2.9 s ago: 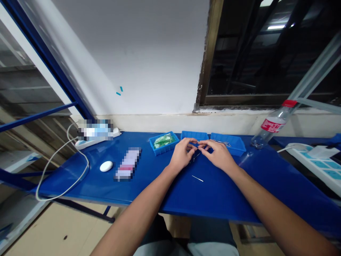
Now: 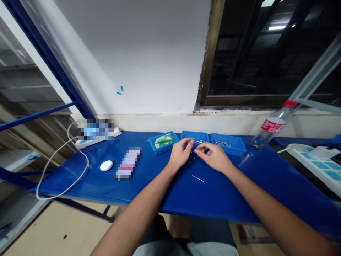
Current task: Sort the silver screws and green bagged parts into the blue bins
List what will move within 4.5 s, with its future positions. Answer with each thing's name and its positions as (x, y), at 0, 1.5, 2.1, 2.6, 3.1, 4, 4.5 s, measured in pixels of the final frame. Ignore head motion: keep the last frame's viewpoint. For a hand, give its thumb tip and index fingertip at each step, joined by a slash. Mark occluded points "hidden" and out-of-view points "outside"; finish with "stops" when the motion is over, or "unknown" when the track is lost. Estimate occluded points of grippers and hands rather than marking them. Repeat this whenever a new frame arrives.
left hand: (194, 142)/(195, 140) (195, 146)/(198, 146) (195, 146)/(198, 145) (198, 149)/(201, 146) (196, 151)/(200, 146) (198, 149)/(200, 147) (194, 151)/(200, 146)

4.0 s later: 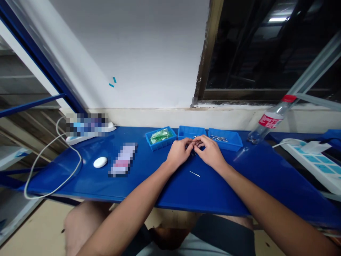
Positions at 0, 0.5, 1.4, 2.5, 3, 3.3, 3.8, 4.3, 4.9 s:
right hand: (196, 146)/(193, 144) (195, 147)/(195, 144) (195, 145)/(195, 143) (200, 140)/(198, 137) (185, 162)/(180, 162) (189, 156)/(184, 158) (194, 144)/(191, 143) stops

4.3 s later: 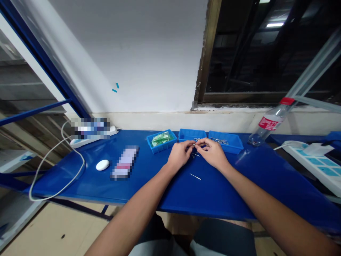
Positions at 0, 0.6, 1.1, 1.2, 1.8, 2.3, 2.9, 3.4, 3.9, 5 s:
left hand: (192, 148)/(197, 143) (195, 147)/(197, 146) (191, 149)/(195, 143) (192, 148)/(196, 143) (192, 149)/(195, 147) (193, 147)/(195, 145) (192, 151)/(195, 146) (192, 148)/(194, 139) (196, 155)/(199, 151) (191, 155)/(197, 152)
right hand: (196, 147)/(196, 146) (197, 148)/(194, 147) (195, 149)/(195, 146) (196, 150)/(194, 146) (196, 147)/(196, 147) (197, 149)/(194, 147) (195, 148)/(195, 147) (198, 147)/(193, 144) (204, 141)/(201, 139) (203, 142)/(200, 143)

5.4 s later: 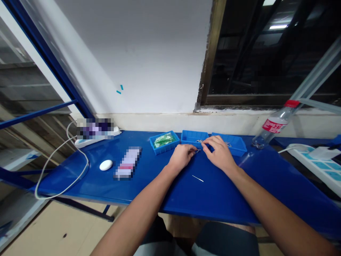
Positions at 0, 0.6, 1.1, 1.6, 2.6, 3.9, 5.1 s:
left hand: (192, 153)/(198, 152) (195, 146)/(193, 142) (198, 146)/(198, 140) (199, 148)/(199, 146) (195, 150)/(198, 149) (194, 147)/(197, 145) (193, 147)/(196, 145)
right hand: (204, 145)/(201, 145) (195, 152)/(194, 146) (199, 150)/(195, 146) (201, 148)/(198, 147) (201, 149)/(198, 149) (205, 144)/(203, 145) (200, 155)/(195, 156)

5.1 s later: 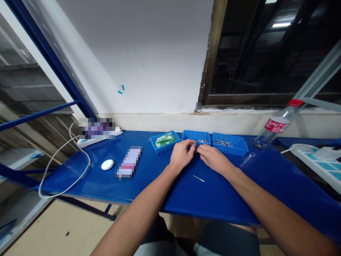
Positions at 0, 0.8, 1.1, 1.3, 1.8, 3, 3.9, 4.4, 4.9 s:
thin silver screw: (196, 146) (200, 146) (199, 146) (199, 146) (201, 145) (200, 145) (223, 136) hidden hidden
left hand: (194, 146)/(197, 145) (198, 146)/(203, 147) (196, 147)/(199, 143) (196, 148)/(200, 145) (200, 146)/(198, 140) (198, 146)/(192, 134) (197, 153)/(200, 151) (191, 153)/(197, 152) (194, 147)/(195, 145)
right hand: (202, 155)/(196, 156) (202, 147)/(201, 146) (202, 148)/(201, 147) (202, 149)/(200, 148) (204, 147)/(201, 142) (199, 149)/(198, 152) (219, 136)/(219, 139) (218, 137)/(214, 139) (201, 149)/(199, 149)

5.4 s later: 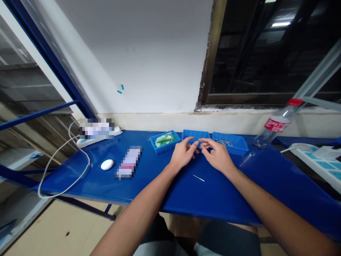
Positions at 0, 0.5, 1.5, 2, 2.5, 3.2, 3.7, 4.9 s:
left hand: (198, 143)/(197, 139) (199, 146)/(199, 143) (197, 147)/(196, 141) (201, 146)/(197, 137) (192, 143)/(194, 139) (193, 144)/(195, 140) (197, 148)/(198, 143) (195, 152)/(196, 141)
right hand: (203, 147)/(198, 142) (201, 147)/(200, 147) (201, 147)/(201, 151) (199, 147)/(200, 148) (217, 136)/(214, 140) (201, 153)/(196, 152) (200, 151)/(201, 149) (197, 149)/(196, 150)

